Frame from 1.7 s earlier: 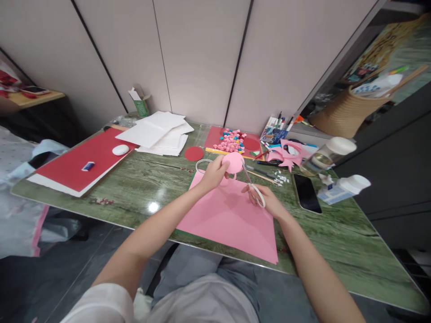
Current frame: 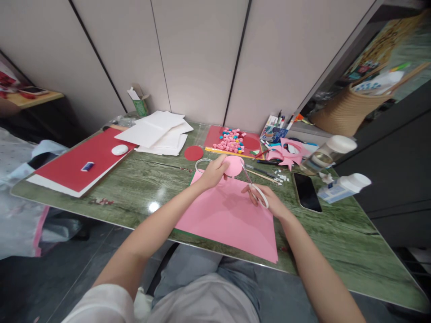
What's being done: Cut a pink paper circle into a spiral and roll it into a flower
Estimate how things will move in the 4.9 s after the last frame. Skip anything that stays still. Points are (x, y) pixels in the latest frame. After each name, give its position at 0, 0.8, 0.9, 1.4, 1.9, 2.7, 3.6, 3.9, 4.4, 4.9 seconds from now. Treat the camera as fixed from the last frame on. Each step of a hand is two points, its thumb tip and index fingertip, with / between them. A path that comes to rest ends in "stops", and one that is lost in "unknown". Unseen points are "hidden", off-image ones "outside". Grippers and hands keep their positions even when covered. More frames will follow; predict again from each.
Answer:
left hand: (229, 163)/(228, 168) (228, 160)/(225, 166) (227, 159)/(225, 165) (227, 161)/(226, 165) (227, 162)/(226, 167) (229, 162)/(227, 167) (229, 161)/(226, 165) (229, 161)/(225, 166) (229, 159)/(227, 163) (231, 164)/(230, 158)

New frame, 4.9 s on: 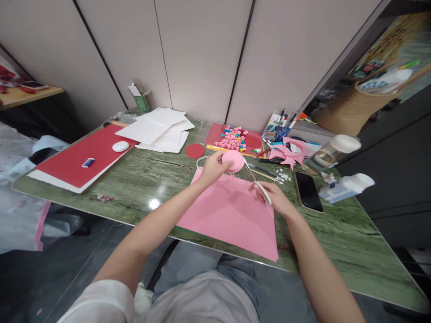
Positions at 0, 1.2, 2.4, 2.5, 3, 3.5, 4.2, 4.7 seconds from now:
right hand: (255, 187)/(251, 192) (254, 187)/(251, 191) (265, 182)/(250, 183) (256, 189)/(244, 189) (254, 187)/(244, 189) stops

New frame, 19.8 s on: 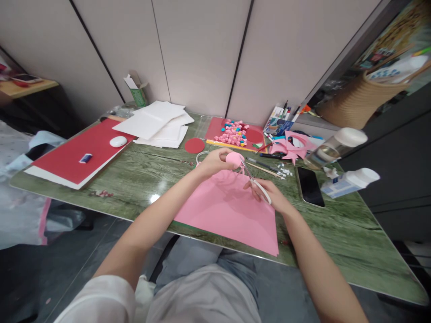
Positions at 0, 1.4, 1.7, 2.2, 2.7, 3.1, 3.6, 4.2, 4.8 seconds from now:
left hand: (236, 167)/(238, 157) (231, 166)/(234, 156) (230, 164)/(233, 154) (237, 166)/(237, 158) (236, 166)/(237, 158) (233, 164)/(234, 154) (229, 169)/(233, 159) (227, 163)/(231, 153) (235, 171)/(238, 161)

